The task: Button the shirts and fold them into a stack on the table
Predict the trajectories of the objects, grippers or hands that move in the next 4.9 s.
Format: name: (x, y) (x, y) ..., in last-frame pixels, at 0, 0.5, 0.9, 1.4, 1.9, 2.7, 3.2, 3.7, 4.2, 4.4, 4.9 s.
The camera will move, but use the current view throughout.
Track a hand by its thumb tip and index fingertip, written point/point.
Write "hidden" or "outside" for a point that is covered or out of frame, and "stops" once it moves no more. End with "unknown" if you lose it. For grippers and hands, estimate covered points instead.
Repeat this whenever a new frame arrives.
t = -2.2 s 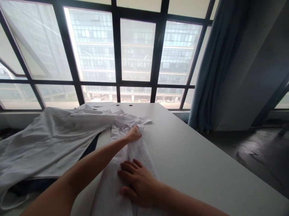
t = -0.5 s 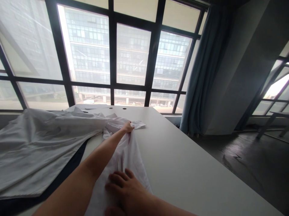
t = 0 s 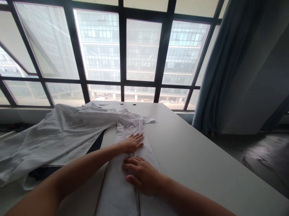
white shirt: (131, 162) (135, 175) (135, 174) (137, 175) (133, 159) (133, 164) (134, 162) (134, 161) (135, 165) (134, 160) (131, 148)
left hand: (143, 144)/(145, 138) (124, 149)/(127, 141) (105, 164)/(118, 154) (107, 211)/(132, 187) (114, 150)/(117, 157) (113, 143)/(109, 148) (114, 138)/(112, 141) (116, 131)/(113, 136) (126, 159)/(126, 146) (136, 208)/(139, 171) (121, 161)/(123, 152)
right hand: (126, 178)/(122, 168) (155, 149)/(147, 144) (156, 156)/(147, 148) (158, 182)/(146, 178) (145, 152)/(145, 155) (146, 147)/(148, 142) (149, 142)/(149, 136) (149, 145)/(144, 136) (146, 145)/(146, 140) (145, 146)/(144, 140) (143, 149)/(146, 143)

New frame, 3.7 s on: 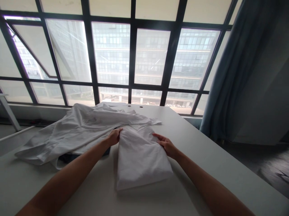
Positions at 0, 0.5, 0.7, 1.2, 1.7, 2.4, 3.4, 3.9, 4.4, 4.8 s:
white shirt: (142, 157) (143, 160) (142, 155) (139, 145) (139, 144) (139, 147) (141, 164) (142, 166) stops
left hand: (126, 129)/(124, 133) (136, 153)/(136, 143) (145, 192)/(147, 164) (131, 154)/(132, 147) (131, 155)/(131, 147) (131, 158)/(131, 148) (125, 172)/(128, 158) (131, 137)/(123, 141) unknown
right hand: (156, 143)/(152, 135) (154, 144)/(153, 139) (152, 144)/(152, 139) (151, 146)/(154, 142) (149, 151)/(154, 143) (157, 158)/(155, 151) (153, 144)/(158, 149) (155, 141)/(155, 142) (158, 139)/(159, 134) (150, 144)/(151, 136)

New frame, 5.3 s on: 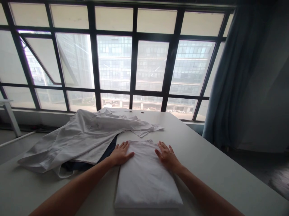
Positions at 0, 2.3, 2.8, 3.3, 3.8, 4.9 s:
white shirt: (145, 174) (209, 149) (214, 153) stops
white shirt: (79, 139) (79, 139) (79, 139) (80, 139) (79, 139) (117, 163)
left hand: (134, 152)/(130, 143) (135, 156)/(134, 148) (135, 156)/(134, 148) (108, 140)/(106, 140) (109, 131)/(110, 133) (107, 142)/(107, 139)
right hand: (155, 150)/(156, 144) (194, 147)/(195, 148) (196, 149)/(196, 148) unknown

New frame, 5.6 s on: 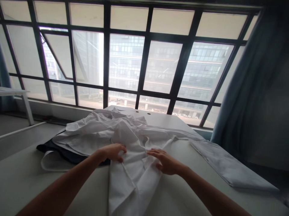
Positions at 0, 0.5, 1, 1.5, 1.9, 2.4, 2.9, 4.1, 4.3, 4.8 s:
white shirt: (138, 161) (144, 170) (151, 167) (151, 169) (152, 176) (152, 180) (148, 179) (148, 176) stops
left hand: (121, 161)/(126, 153) (117, 177)/(123, 168) (107, 172)/(107, 167) (127, 164)/(130, 156) (125, 179)/(132, 158) (119, 191)/(128, 160) (122, 185)/(125, 171) (148, 149)/(143, 152) stops
right hand: (158, 162)/(148, 153) (170, 171)/(166, 170) (186, 165)/(188, 167) (184, 167)/(187, 165) (177, 165)/(180, 165) (193, 164)/(192, 161) (172, 165)/(179, 168) (144, 148)/(146, 151) (145, 150)/(146, 152) (144, 151)/(146, 153)

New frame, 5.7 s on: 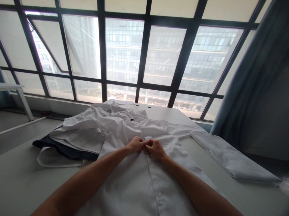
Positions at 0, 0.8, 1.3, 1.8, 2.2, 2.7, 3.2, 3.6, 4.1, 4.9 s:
white shirt: (149, 170) (149, 168) (150, 167) (147, 162) (147, 163) (148, 163) stops
left hand: (151, 142)/(144, 148) (146, 142)/(145, 146) (140, 139)/(139, 140) (140, 135)/(139, 136) (140, 138)/(140, 139) (141, 134)/(140, 136) (146, 134)/(145, 138) (145, 135)/(144, 139) (146, 135)/(144, 139) (141, 134)/(141, 135)
right hand: (145, 146)/(145, 146) (147, 143)/(148, 146) (147, 143)/(150, 148) (142, 137)/(143, 138) (141, 136)/(144, 138) (144, 134)/(144, 136) (145, 135)/(145, 137) (145, 134)/(145, 138) (143, 137)/(144, 138) (145, 135)/(146, 138)

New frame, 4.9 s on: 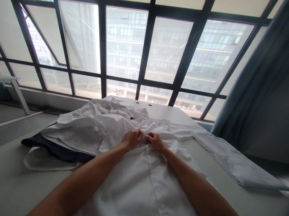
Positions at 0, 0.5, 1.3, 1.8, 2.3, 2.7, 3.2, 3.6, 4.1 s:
white shirt: (149, 167) (149, 165) (148, 166) (148, 166) (158, 167) (156, 164) (157, 162) (158, 160) (155, 158)
left hand: (142, 134)/(141, 135) (138, 135)/(135, 128) (139, 136)/(135, 130) (139, 137)/(137, 130) (138, 135)/(136, 130) (135, 127)/(132, 128) (136, 125)/(135, 125) (140, 127)/(139, 126) (139, 115)/(136, 117)
right hand: (146, 135)/(147, 139) (163, 134)/(164, 129) unknown

